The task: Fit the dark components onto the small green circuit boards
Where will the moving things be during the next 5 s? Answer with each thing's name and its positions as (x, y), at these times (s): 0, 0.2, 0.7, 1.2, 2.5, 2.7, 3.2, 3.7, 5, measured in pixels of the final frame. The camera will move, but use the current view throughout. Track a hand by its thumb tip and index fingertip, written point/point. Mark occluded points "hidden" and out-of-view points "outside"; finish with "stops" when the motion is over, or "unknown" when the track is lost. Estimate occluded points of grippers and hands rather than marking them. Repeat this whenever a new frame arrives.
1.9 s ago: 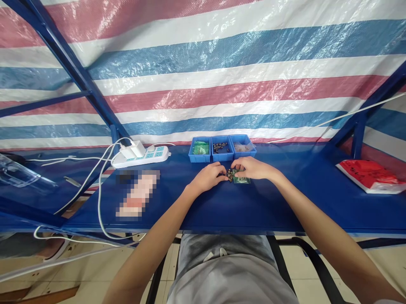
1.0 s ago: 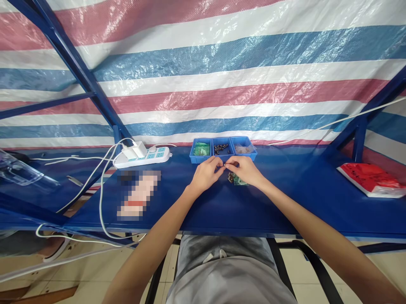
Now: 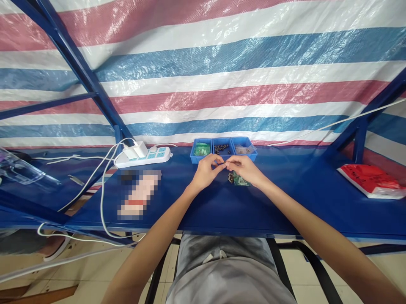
small dark component: (225, 164) (226, 164) (226, 162) (226, 162) (224, 161) (224, 161) (228, 147) hidden hidden
right hand: (226, 164)/(226, 168) (225, 165)/(226, 169) (228, 163)/(225, 167) (227, 164)/(226, 168) (228, 163)/(224, 163) (227, 164)/(224, 165) (230, 147)/(228, 145) (229, 168)/(223, 171) (226, 163)/(222, 166)

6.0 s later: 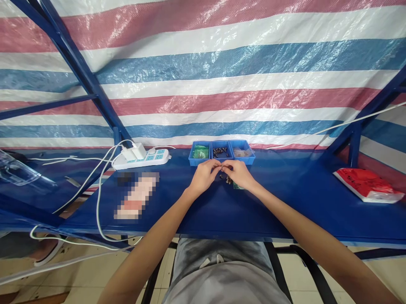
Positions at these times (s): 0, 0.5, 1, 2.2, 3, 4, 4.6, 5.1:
left hand: (220, 167)/(222, 166) (219, 168)/(222, 165) (218, 167)/(222, 163) (218, 167)/(221, 163) (219, 164)/(222, 160) (220, 165)/(222, 160) (221, 166)/(221, 164) (221, 166)/(223, 158)

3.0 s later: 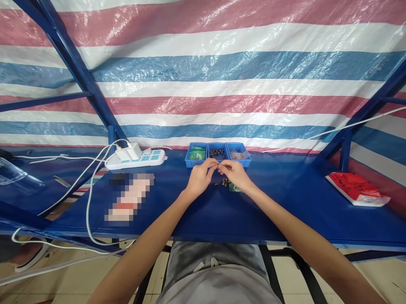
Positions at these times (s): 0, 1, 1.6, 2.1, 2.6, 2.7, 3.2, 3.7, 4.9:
left hand: (215, 167)/(218, 163) (216, 168)/(218, 162) (218, 169)/(217, 166) (217, 168)/(219, 161) (217, 166)/(216, 167) (216, 166)/(216, 167) (216, 166)/(215, 166) (215, 167)/(215, 164) (217, 186)/(214, 183)

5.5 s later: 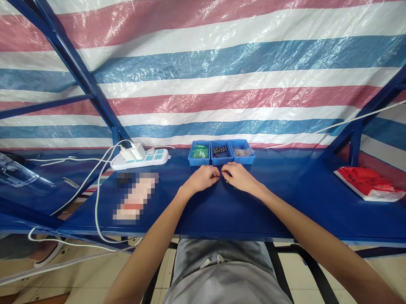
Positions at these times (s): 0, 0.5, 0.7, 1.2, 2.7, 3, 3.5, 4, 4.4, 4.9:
left hand: (217, 179)/(219, 179) (216, 177)/(219, 178) (215, 176)/(219, 178) (216, 178)/(218, 177) (218, 170)/(221, 167) (219, 169)/(220, 167) (218, 168)/(221, 166) (222, 169)/(223, 168) stops
right hand: (224, 172)/(223, 177) (224, 173)/(223, 178) (224, 173)/(222, 178) (224, 174)/(223, 179) (223, 169)/(222, 174) (224, 169)/(223, 172) (222, 168)/(221, 171) (223, 166)/(225, 170) (225, 165)/(222, 168) (223, 167)/(224, 172)

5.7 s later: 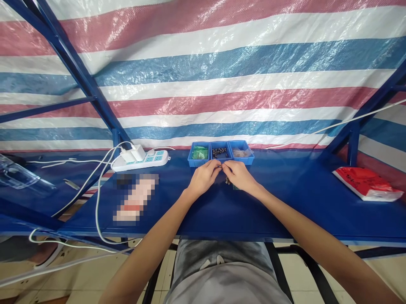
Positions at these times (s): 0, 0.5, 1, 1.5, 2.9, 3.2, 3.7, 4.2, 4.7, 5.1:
small dark component: hidden hidden hidden hidden hidden (225, 179) (226, 167) (222, 169) (222, 166) (221, 166)
left hand: (220, 169)/(222, 167) (219, 167)/(221, 167) (219, 168)/(222, 164) (220, 166)/(221, 166) (216, 174)/(220, 170) (217, 174)/(221, 171) (219, 174)/(221, 173) (220, 175)/(221, 177) (222, 173)/(221, 176) (221, 171)/(218, 175)
right hand: (223, 165)/(224, 173) (223, 166)/(221, 171) (224, 167)/(222, 173) (223, 167)/(221, 169) (229, 183)/(227, 184) (230, 183)/(227, 184) (232, 168)/(225, 170) (225, 171)/(222, 173) (225, 165)/(221, 168) (223, 167)/(220, 170)

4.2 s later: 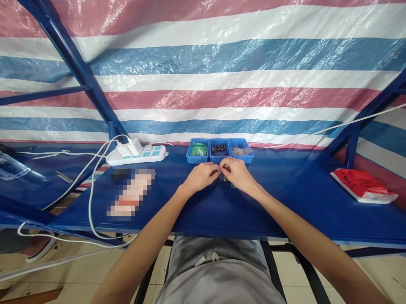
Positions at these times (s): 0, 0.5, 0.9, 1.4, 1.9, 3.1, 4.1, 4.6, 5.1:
small dark component: (220, 167) (221, 164) (219, 164) (219, 164) (219, 163) (218, 161) (221, 161) (220, 162) (224, 152)
left hand: (218, 173)/(220, 174) (220, 171)/(219, 173) (219, 169)/(217, 173) (220, 165)/(219, 165) (218, 165)/(220, 160) (219, 161)/(217, 156) (218, 163)/(220, 160) (219, 163)/(219, 162) (215, 167)/(217, 166)
right hand: (224, 169)/(220, 171) (224, 163)/(219, 166) (221, 164)/(218, 168) (221, 166)/(218, 165) (219, 164)/(218, 167) (222, 163)/(217, 161) (223, 162)/(221, 165) (221, 165)/(219, 164) (230, 153)/(222, 154)

